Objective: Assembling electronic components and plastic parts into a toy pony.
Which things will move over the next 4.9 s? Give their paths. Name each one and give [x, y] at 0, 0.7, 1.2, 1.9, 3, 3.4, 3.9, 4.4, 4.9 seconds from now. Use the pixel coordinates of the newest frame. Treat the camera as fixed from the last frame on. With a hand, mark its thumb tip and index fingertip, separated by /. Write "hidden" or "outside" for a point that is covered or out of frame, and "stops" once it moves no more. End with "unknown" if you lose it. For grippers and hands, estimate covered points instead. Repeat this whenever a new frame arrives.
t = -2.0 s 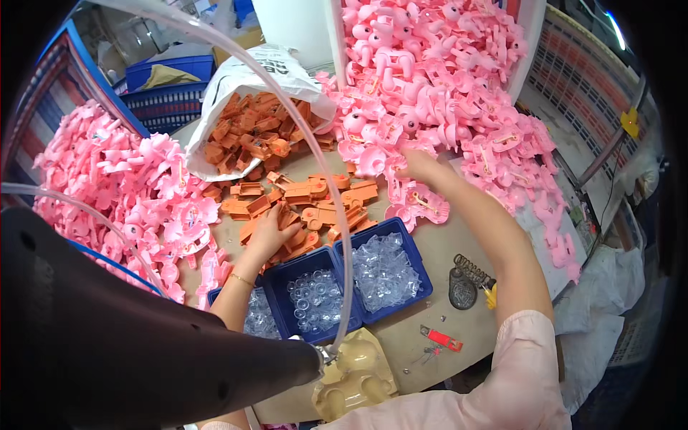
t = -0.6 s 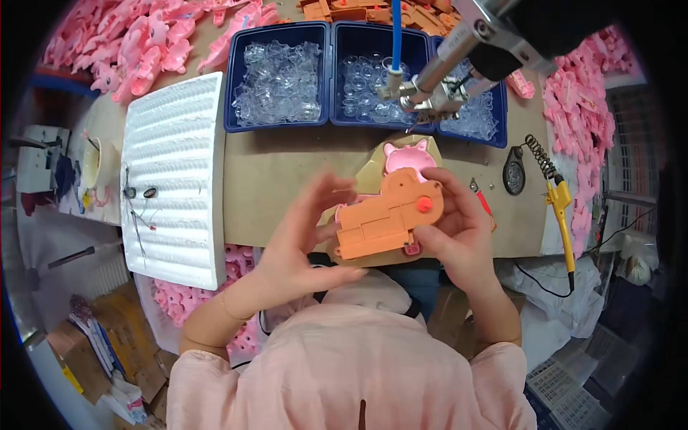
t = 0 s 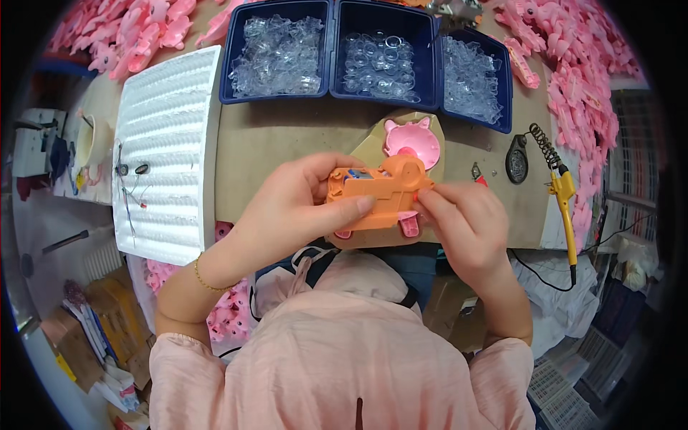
orange plastic gearbox module: [378, 196] [389, 216] [406, 190] [394, 181] stops
wire harness with small speaker and LEDs: [138, 183] [138, 183] [138, 183] [124, 194] [345, 222] [341, 212] [344, 193] [333, 185] [336, 186]
left hand: [370, 201]/[368, 175] [355, 233]/[377, 188] [390, 217]/[387, 176] [105, 189]/[108, 180] [329, 229]/[335, 213] [319, 216]/[319, 206] [322, 202]/[327, 190] [313, 195]/[321, 183] [318, 194]/[323, 182]
right hand: [422, 207]/[426, 193] [421, 222]/[437, 181] [429, 200]/[432, 156] [279, 260]/[261, 249] [359, 227]/[358, 211] [372, 227]/[371, 204] [338, 209]/[344, 201] [365, 200]/[364, 190] [344, 195]/[340, 189]

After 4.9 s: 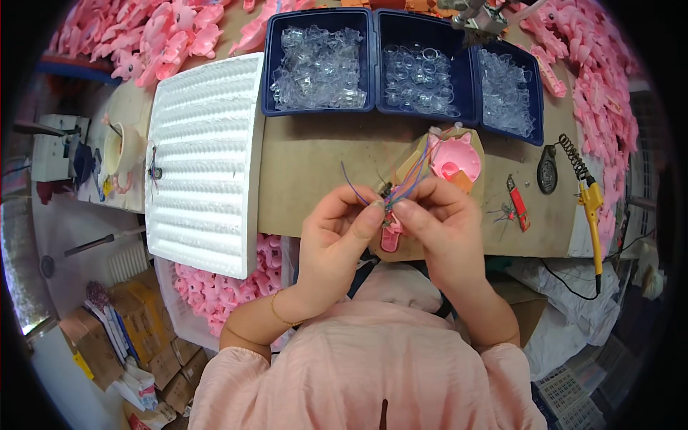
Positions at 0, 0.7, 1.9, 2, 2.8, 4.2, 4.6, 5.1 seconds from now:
wire harness with small speaker and LEDs: [389, 201] [392, 210] [376, 214] [379, 213] [390, 230] [378, 222] [387, 224] [397, 224]
left hand: [375, 210]/[378, 197] [381, 215]/[382, 206] [373, 236]/[381, 227] [371, 232]/[377, 224] [362, 232]/[369, 225] [350, 211]/[354, 199] [362, 216]/[370, 206] [375, 218]/[377, 204]
right hand: [398, 210]/[393, 204] [433, 210]/[444, 190] [430, 286]/[440, 284] [419, 300]/[429, 296] [414, 223]/[410, 215] [413, 245]/[408, 234] [409, 243]/[403, 236] [420, 237]/[407, 238]

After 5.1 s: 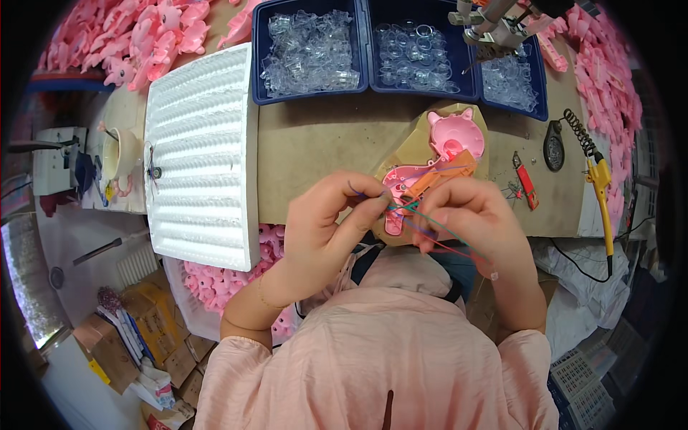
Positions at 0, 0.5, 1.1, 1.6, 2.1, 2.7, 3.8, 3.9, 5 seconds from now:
wire harness with small speaker and LEDs: [398, 206] [401, 204] [371, 234] [361, 241] [362, 217] [365, 219] [380, 176] [372, 167] [356, 184]
yellow soldering iron: [600, 177] [600, 177] [600, 177] [600, 177] [600, 177] [600, 177] [600, 177] [603, 176] [583, 235]
left hand: [373, 201]/[375, 187] [383, 203]/[388, 189] [350, 238]/[344, 236] [338, 263]/[349, 250] [351, 230]/[359, 221] [350, 216]/[355, 207] [376, 199]/[381, 186] [383, 207]/[388, 194] [394, 225]/[401, 212]
right hand: [422, 219]/[409, 220] [401, 227]/[394, 205] [435, 296]/[440, 299] [370, 234]/[359, 235] [382, 200]/[379, 171] [418, 209]/[394, 169] [577, 212]/[588, 200] [596, 200]/[618, 186] [591, 258]/[606, 235]

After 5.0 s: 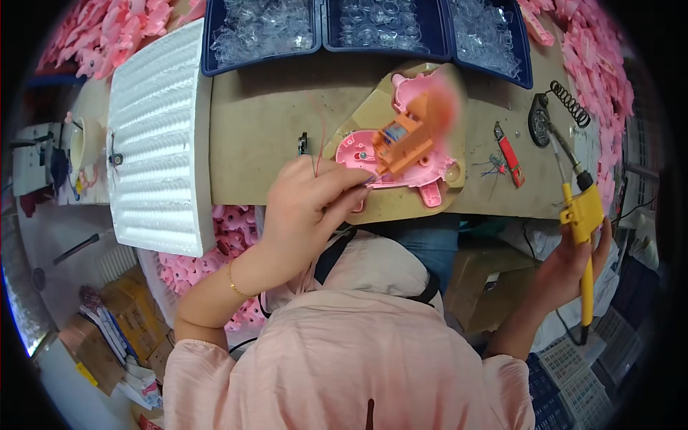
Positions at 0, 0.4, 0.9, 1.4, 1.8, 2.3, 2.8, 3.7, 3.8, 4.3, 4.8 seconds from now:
orange plastic gearbox module: [412, 134] [405, 112] [415, 130] [419, 146] stops
wire harness with small speaker and LEDs: [312, 156] [315, 141] [326, 158] [313, 150] [321, 150] [318, 150] [321, 148] [321, 146] [313, 147] [333, 152] [334, 152]
yellow soldering iron: [582, 215] [576, 188] [497, 76] [504, 102] [550, 162] [487, 279] [437, 269] [438, 270] [461, 277] [502, 248] [473, 232]
left hand: [357, 202]/[364, 187] [372, 178]/[383, 162] [390, 213]/[400, 205] [358, 193]/[362, 181] [372, 197]/[372, 187] [376, 192]/[369, 188] [377, 187]/[371, 186] [376, 190]/[374, 183] [372, 190]/[377, 178] [384, 187]/[380, 181] [381, 186]/[378, 183]
right hand: [588, 244]/[602, 219] [561, 230]/[576, 197] [411, 133]/[456, 95] [424, 151]/[465, 130] [554, 204]/[585, 174] [491, 336]/[508, 288] [440, 310]/[471, 289] [442, 312]/[471, 291] [464, 323]/[482, 279] [507, 330]/[549, 272] [485, 302]/[503, 249]

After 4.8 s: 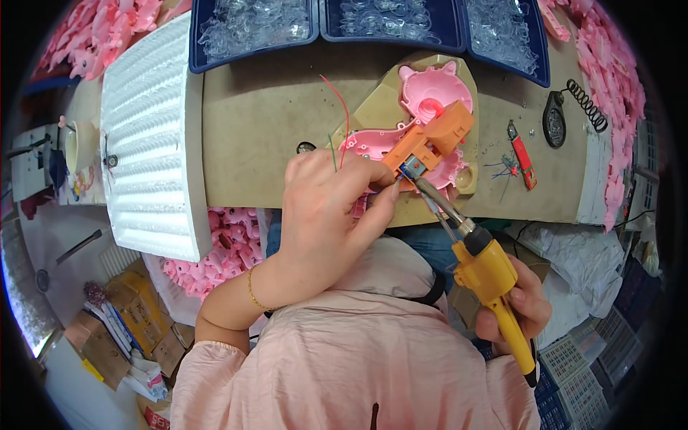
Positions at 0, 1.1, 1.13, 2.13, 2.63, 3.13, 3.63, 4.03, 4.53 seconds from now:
wire harness with small speaker and LEDs: [333, 153] [348, 185] [350, 186] [354, 193] [350, 199] [350, 202] [351, 201] [356, 199] [334, 166]
yellow soldering iron: [485, 270] [535, 259] [535, 260] [514, 265] [478, 279] [470, 277] [472, 276] [491, 277] [534, 255]
left hand: [384, 190]/[381, 187] [377, 194]/[383, 174] [378, 194]/[383, 177] [384, 198]/[377, 186] [380, 197]/[374, 190] [389, 198]/[380, 190] [387, 196]/[379, 191] [390, 197]/[381, 190] [376, 194]/[379, 176]
right hand: [489, 315]/[512, 262] [519, 314]/[568, 278] [518, 314]/[566, 279] [495, 330]/[548, 282] [489, 326]/[509, 268] [477, 308]/[490, 264] [456, 315]/[489, 285] [467, 323]/[505, 292] [517, 311]/[557, 274]

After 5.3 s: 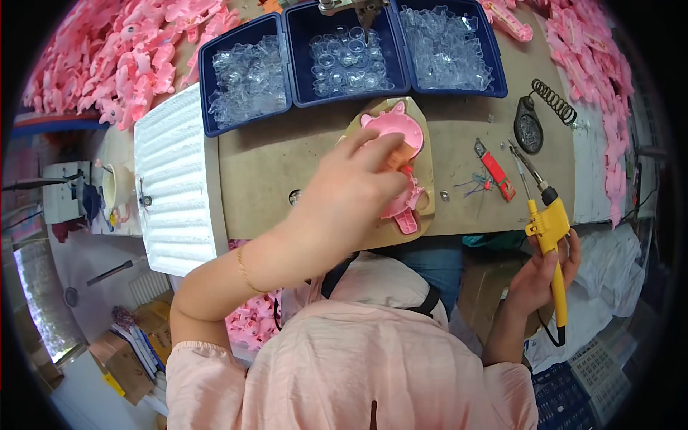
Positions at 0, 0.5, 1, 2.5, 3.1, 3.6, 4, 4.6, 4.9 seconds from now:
orange plastic gearbox module: [398, 158] [359, 192] [360, 185] [365, 181] [365, 181] [365, 181] [365, 181] [362, 198] [392, 120]
wire harness with small speaker and LEDs: [296, 198] [294, 199] [292, 200] [295, 204] [296, 199] [298, 194] [296, 198] [293, 203] [269, 135]
yellow soldering iron: [548, 224] [522, 208] [478, 256] [446, 272] [445, 273] [505, 255] [599, 155] [562, 149] [562, 149]
left hand: [393, 186]/[395, 176] [350, 204]/[350, 193] [373, 208]/[366, 205] [372, 207]/[367, 203] unknown
right hand: [554, 254]/[570, 230] [533, 250]/[557, 214] [481, 314]/[524, 264] [459, 315]/[479, 272] [444, 323]/[484, 292] [508, 305]/[546, 264] [608, 172]/[616, 157] [368, 176]/[358, 164] [420, 124]/[424, 111]

